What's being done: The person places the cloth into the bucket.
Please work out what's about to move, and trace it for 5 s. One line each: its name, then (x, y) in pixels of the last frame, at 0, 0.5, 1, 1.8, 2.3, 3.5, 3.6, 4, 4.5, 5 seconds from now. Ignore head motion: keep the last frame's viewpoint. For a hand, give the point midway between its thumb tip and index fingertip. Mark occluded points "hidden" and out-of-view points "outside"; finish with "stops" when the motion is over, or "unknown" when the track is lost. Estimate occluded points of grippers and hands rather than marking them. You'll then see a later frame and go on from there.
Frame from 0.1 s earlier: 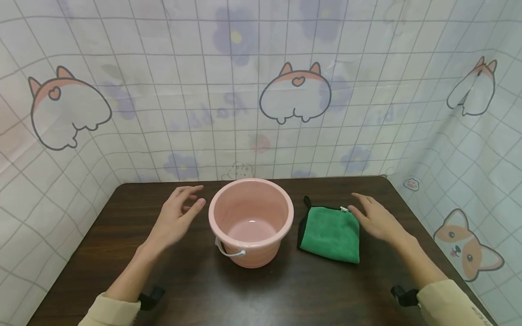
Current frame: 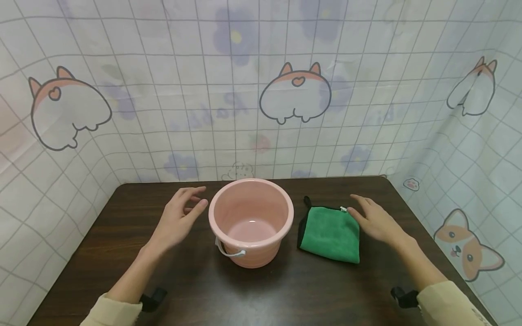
green folded cloth: (330, 234) (330, 234) (330, 234) (329, 233) (328, 233) (328, 232) (328, 231) (325, 224) (320, 207) (319, 182)
left hand: (208, 193) (216, 194) (218, 198) (219, 201) stops
right hand: (345, 200) (341, 208) (338, 215) (334, 225) (332, 225) (332, 220) (331, 218) (328, 209) (321, 193) (322, 168)

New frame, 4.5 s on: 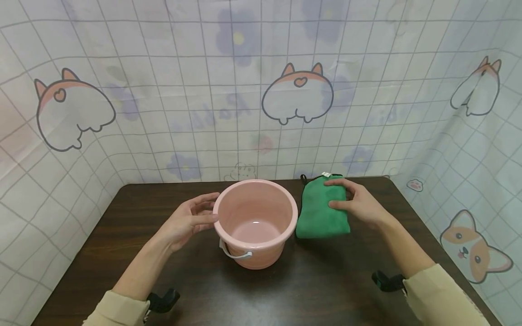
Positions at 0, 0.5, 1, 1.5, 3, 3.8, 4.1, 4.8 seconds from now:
green folded cloth: (323, 207) (321, 182) (319, 161) (290, 169) (254, 213) (253, 221) stops
right hand: (324, 193) (324, 168) (327, 148) (299, 155) (254, 203) (249, 213) (250, 214) (248, 203)

